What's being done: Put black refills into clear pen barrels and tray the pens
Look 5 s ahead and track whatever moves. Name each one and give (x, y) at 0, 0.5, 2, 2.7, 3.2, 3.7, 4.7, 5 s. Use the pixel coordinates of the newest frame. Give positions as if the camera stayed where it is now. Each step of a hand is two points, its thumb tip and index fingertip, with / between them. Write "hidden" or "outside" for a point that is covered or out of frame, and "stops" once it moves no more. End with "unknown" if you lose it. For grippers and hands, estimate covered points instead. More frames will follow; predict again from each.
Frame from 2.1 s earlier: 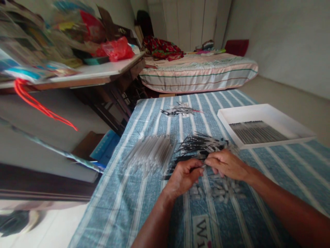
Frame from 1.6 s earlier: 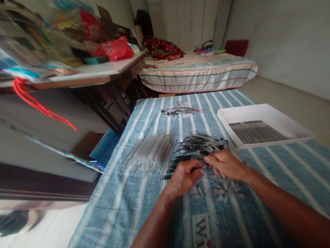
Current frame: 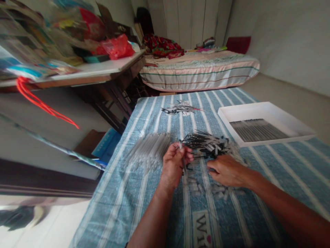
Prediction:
clear pen barrel: (183, 156) (180, 159) (185, 152) (240, 129) (239, 131) hidden hidden hidden
left hand: (185, 150)/(183, 147) (178, 147)/(173, 146) (188, 146)/(184, 145) (192, 149)/(189, 149) (194, 152)/(191, 152) (179, 148)/(177, 147) (170, 152)/(173, 151) (170, 149)/(171, 147)
right hand: (212, 172)/(214, 176) (198, 183)/(199, 185) (190, 165)/(191, 170) (240, 129)/(239, 131) (237, 130)/(238, 134) unknown

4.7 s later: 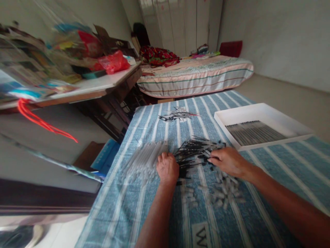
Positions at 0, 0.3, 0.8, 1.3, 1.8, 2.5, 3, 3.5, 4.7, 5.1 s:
clear pen barrel: hidden hidden (169, 150) (173, 154) (175, 155) (178, 157) (182, 159) (184, 161) (189, 166) (192, 167)
left hand: (168, 161)/(171, 160) (168, 158)/(169, 156) (171, 155)/(170, 148) (175, 157)/(176, 153) (177, 157)/(179, 153) (180, 159)/(182, 156) (183, 161)/(186, 157) (187, 164)/(189, 162) (193, 170)/(197, 168) (196, 171)/(199, 172)
right hand: (210, 159)/(215, 164) (204, 165)/(206, 167) (200, 166)/(202, 168) (201, 167)/(201, 169) (202, 166)/(201, 168) (214, 153)/(215, 154) (217, 153)/(217, 154) (220, 153)/(218, 154) (214, 167)/(217, 168) (212, 170)/(215, 173)

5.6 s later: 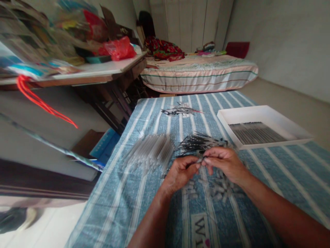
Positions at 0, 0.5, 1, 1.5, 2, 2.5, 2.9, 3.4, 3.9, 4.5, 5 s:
clear pen barrel: (198, 162) (198, 163) (199, 166) (200, 168) (200, 167) (201, 168) (201, 168) (200, 167) (199, 165) (178, 156) (174, 157)
left hand: (201, 165)/(203, 169) (201, 166)/(203, 170) (201, 169)/(202, 175) (202, 172)/(201, 179) (201, 171)/(201, 177) (202, 172)/(201, 179) (203, 173)/(202, 180) (202, 171)/(202, 178) (197, 170)/(199, 172) (183, 152)/(181, 156) (177, 148)/(176, 150)
right hand: (206, 160)/(205, 158) (204, 160)/(203, 159) (204, 165)/(205, 165) (204, 166)/(211, 174) (203, 165)/(210, 174) (203, 164)/(212, 175) (204, 166)/(211, 173) (203, 165)/(210, 173) (203, 161)/(211, 169) (204, 173)/(208, 177) (202, 178)/(205, 181)

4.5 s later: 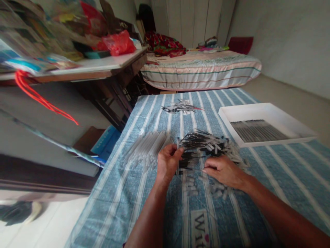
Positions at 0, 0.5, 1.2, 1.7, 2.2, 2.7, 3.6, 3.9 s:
clear pen barrel: (178, 153) (174, 154) (178, 154) (179, 154) (181, 155) (185, 156) (188, 153) (193, 156)
left hand: (183, 149)/(181, 153) (177, 145)/(176, 147) (179, 146)/(178, 148) (180, 146)/(179, 149) (182, 147)/(180, 149) (185, 148)/(183, 150) (190, 148)/(190, 150) (196, 150)/(196, 154)
right hand: (204, 170)/(208, 175) (202, 175)/(205, 178) (202, 172)/(201, 172) (204, 166)/(203, 167) (199, 170)/(203, 170) (199, 167)/(198, 167) (195, 160)/(196, 165) (200, 162)/(199, 164)

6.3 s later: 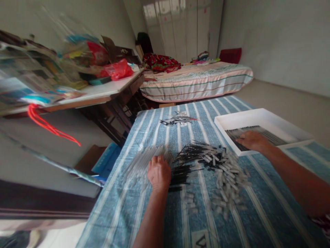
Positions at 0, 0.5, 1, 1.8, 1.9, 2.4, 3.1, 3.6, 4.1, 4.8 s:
clear pen barrel: hidden hidden (180, 157) (187, 164) (189, 166) (195, 170) (197, 171) (199, 175) (202, 180) (202, 180)
left hand: (164, 161)/(164, 159) (166, 159)/(166, 161) (181, 164)/(179, 161) (189, 167)/(192, 164) (192, 170)/(194, 167) (198, 174)/(203, 173) (200, 175)/(203, 178) (201, 179)/(203, 184) (204, 185)/(205, 192) (203, 186)/(205, 192)
right hand: (236, 140)/(241, 144) (239, 137)/(243, 140) (220, 169)/(221, 173) (208, 169)/(209, 173) (205, 168)/(207, 170) (203, 162)/(202, 161) (204, 164)/(202, 162) (205, 171)/(204, 169) (207, 175)/(214, 183) (206, 173)/(216, 184)

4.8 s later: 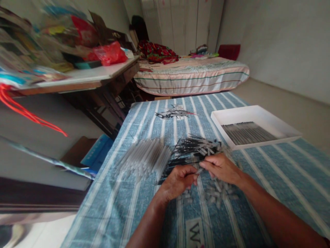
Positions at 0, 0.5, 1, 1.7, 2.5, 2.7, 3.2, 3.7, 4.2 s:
clear pen barrel: (198, 172) (199, 172) (199, 173) (188, 162) (183, 165) (182, 167) (182, 165) (183, 165) (177, 161)
small grey pen cap: hidden hidden hidden hidden hidden (201, 183) (197, 180) (197, 177) (197, 174)
left hand: (198, 177)/(201, 184) (199, 179)/(200, 185) (199, 180)/(202, 183) (192, 166)/(191, 169) (187, 160)/(186, 162) (181, 157)/(180, 159) (180, 157)/(178, 159) (181, 157)/(180, 159) (173, 153)/(172, 155)
right hand: (202, 165)/(211, 176) (201, 165)/(212, 175) (202, 169)/(209, 175) (217, 172)/(216, 175) (204, 175)/(206, 176) (200, 183)/(204, 184) (196, 185)/(199, 186) (196, 182)/(198, 183) (198, 182)/(198, 180)

